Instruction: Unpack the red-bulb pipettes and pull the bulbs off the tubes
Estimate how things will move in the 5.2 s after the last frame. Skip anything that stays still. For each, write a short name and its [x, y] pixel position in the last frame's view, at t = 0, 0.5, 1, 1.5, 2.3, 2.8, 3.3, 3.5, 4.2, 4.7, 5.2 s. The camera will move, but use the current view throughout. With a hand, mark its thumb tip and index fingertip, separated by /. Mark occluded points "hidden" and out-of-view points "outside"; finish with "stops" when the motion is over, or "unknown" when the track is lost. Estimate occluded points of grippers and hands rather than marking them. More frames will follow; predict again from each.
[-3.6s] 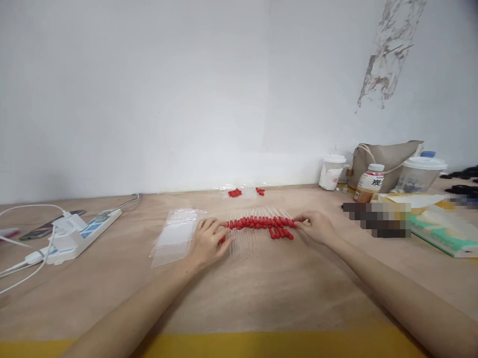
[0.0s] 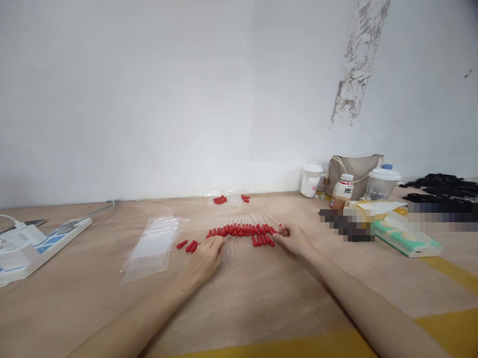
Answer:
clear pipette tube: [226, 242] [234, 247] hidden hidden hidden hidden hidden hidden hidden hidden hidden
red pipette bulb: [283, 227] [283, 227] [281, 230] [280, 228] [247, 254] [248, 256] [253, 258] [263, 235] [275, 234] [274, 240] hidden
clear pipette tube: [273, 220] [273, 220] [272, 222] [272, 221] [234, 253] [236, 258] [230, 259] [222, 247] [243, 249] hidden hidden
left hand: [220, 246]/[224, 249] [230, 251]/[233, 252] [242, 264]/[235, 255] [229, 272]/[232, 251] [225, 257]/[232, 249] [231, 258]/[232, 259] [221, 257]/[221, 261] [211, 252]/[216, 250] [243, 253]/[254, 247] [255, 265]/[251, 257] [212, 251]/[216, 245]
right hand: [275, 235]/[278, 236] [272, 236]/[277, 239] [284, 226]/[287, 230] [281, 228]/[285, 231] [253, 257]/[253, 255] [247, 260]/[248, 257] [257, 255]/[256, 259] [268, 237]/[263, 236] [277, 231]/[279, 231] [274, 232]/[274, 236] [275, 229]/[277, 233]

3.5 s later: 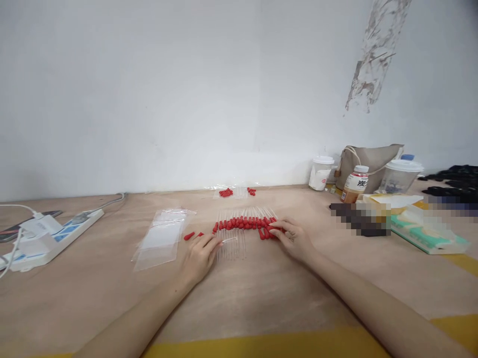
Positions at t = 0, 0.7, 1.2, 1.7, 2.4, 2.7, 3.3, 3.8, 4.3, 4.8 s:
red pipette bulb: [272, 228] [283, 227] [281, 233] hidden hidden hidden hidden hidden hidden hidden
clear pipette tube: [229, 240] [249, 241] hidden hidden hidden hidden hidden hidden hidden hidden
red pipette bulb: hidden hidden hidden [282, 223] [255, 241] [248, 247] [248, 254] [250, 260] [281, 219] [280, 219]
clear pipette tube: hidden hidden hidden [273, 214] [238, 241] [236, 250] [236, 255] [239, 260] [207, 229] [215, 240]
left hand: [217, 244]/[222, 242] [249, 246]/[260, 240] [262, 257]/[258, 249] [218, 243]/[222, 237] [223, 248]/[229, 232] [234, 252]/[238, 248] [233, 253]/[237, 253] [234, 256]/[238, 258] [199, 235]/[206, 233] [210, 244]/[216, 243]
right hand: [275, 230]/[270, 229] [285, 224]/[286, 224] [281, 225]/[281, 229] [282, 222]/[284, 226] [263, 242]/[263, 244] [257, 248]/[257, 253] [249, 254]/[255, 256] [254, 260]/[255, 264] [283, 222]/[278, 219] [283, 222]/[282, 217]

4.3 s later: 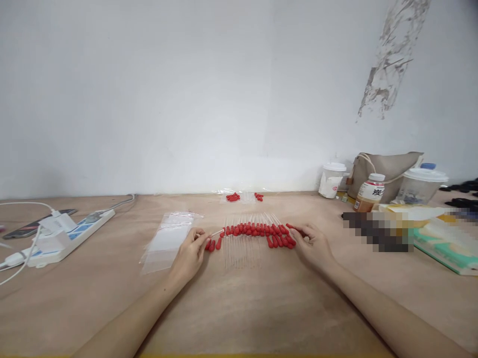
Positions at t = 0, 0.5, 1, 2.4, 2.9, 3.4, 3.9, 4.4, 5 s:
clear pipette tube: [215, 234] [223, 245] [226, 253] hidden hidden hidden hidden hidden hidden
red pipette bulb: hidden hidden hidden hidden [263, 255] [256, 266] [278, 252] [292, 228] [294, 237]
clear pipette tube: hidden hidden hidden hidden [247, 255] [245, 265] [230, 258] [242, 237] [256, 245]
left hand: [207, 239]/[214, 238] [218, 249]/[224, 248] [228, 263]/[230, 252] [220, 251]/[223, 245] [237, 260]/[243, 248] [238, 264]/[242, 265] [224, 259]/[229, 259] [231, 245]/[239, 239] [256, 248]/[256, 254]

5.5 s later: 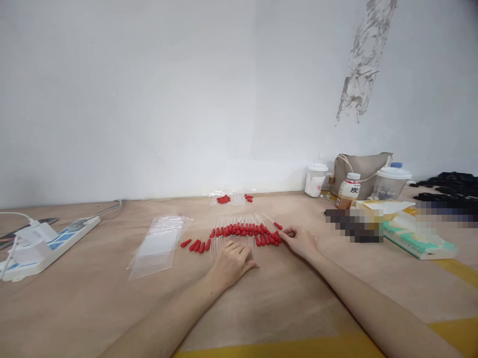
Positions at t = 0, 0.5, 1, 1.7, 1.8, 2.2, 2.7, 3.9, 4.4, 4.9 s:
red pipette bulb: [278, 226] [278, 226] [278, 226] [263, 249] [258, 255] [253, 263] [273, 237] [281, 235] hidden hidden
clear pipette tube: [268, 218] [268, 218] [268, 218] [246, 251] [244, 257] [242, 264] [234, 254] [251, 252] hidden hidden
left hand: [260, 265]/[249, 257] [257, 266]/[262, 258] [256, 263]/[258, 256] [235, 258]/[238, 243] [238, 261]/[243, 252] [236, 263]/[239, 264] [225, 256]/[230, 256] [270, 273]/[259, 250] [210, 246]/[213, 242] [204, 247]/[208, 245]
right hand: [280, 231]/[282, 235] [282, 230]/[283, 233] [282, 223]/[285, 225] [264, 248]/[265, 249] [260, 255]/[261, 256] [257, 262]/[256, 263] [276, 242]/[271, 240] [281, 228]/[278, 232] [283, 221]/[282, 224] [261, 225]/[269, 227]

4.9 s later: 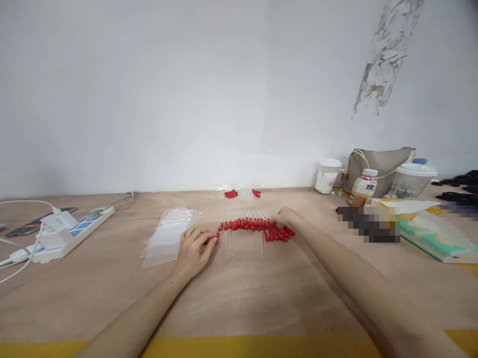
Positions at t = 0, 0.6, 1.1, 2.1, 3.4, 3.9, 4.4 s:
red pipette bulb: [276, 220] [262, 248] [254, 257] [287, 232] [289, 229] hidden hidden
clear pipette tube: [270, 213] [244, 250] [243, 258] [219, 238] [224, 247] hidden hidden
left hand: [214, 239]/[217, 237] [230, 252]/[232, 235] [239, 258]/[242, 259] [213, 242]/[220, 241] [230, 258]/[231, 245] [220, 252]/[222, 241] [216, 245]/[219, 237]
right hand: [269, 220]/[278, 223] [267, 249]/[262, 247] [258, 257]/[255, 257] [285, 234]/[279, 231] [289, 221]/[289, 228] [273, 214]/[278, 216] [266, 210]/[268, 212]

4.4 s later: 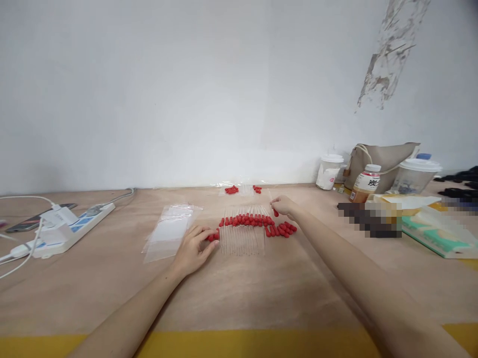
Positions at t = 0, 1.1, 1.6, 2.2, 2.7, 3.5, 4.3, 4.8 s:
red pipette bulb: [276, 212] [239, 261] [193, 221] [197, 231] stops
clear pipette tube: [270, 201] [250, 261] [264, 231] [261, 241] hidden hidden hidden hidden
red pipette bulb: hidden hidden hidden hidden hidden [232, 217] [238, 252] [238, 261]
clear pipette tube: hidden hidden hidden hidden hidden [247, 210] [250, 254] [251, 261]
left hand: [217, 241]/[220, 233] [233, 258]/[236, 261] [194, 225]/[196, 218] [200, 232]/[199, 230] [224, 226]/[223, 228] [235, 217]/[235, 221] [238, 257]/[242, 251] [237, 261]/[238, 265]
right hand: [267, 206]/[268, 208] [263, 259]/[260, 265] [269, 234]/[265, 235] [259, 250]/[258, 241] [262, 255]/[261, 243] [267, 245]/[263, 235] [259, 253]/[255, 255] [263, 260]/[264, 267]

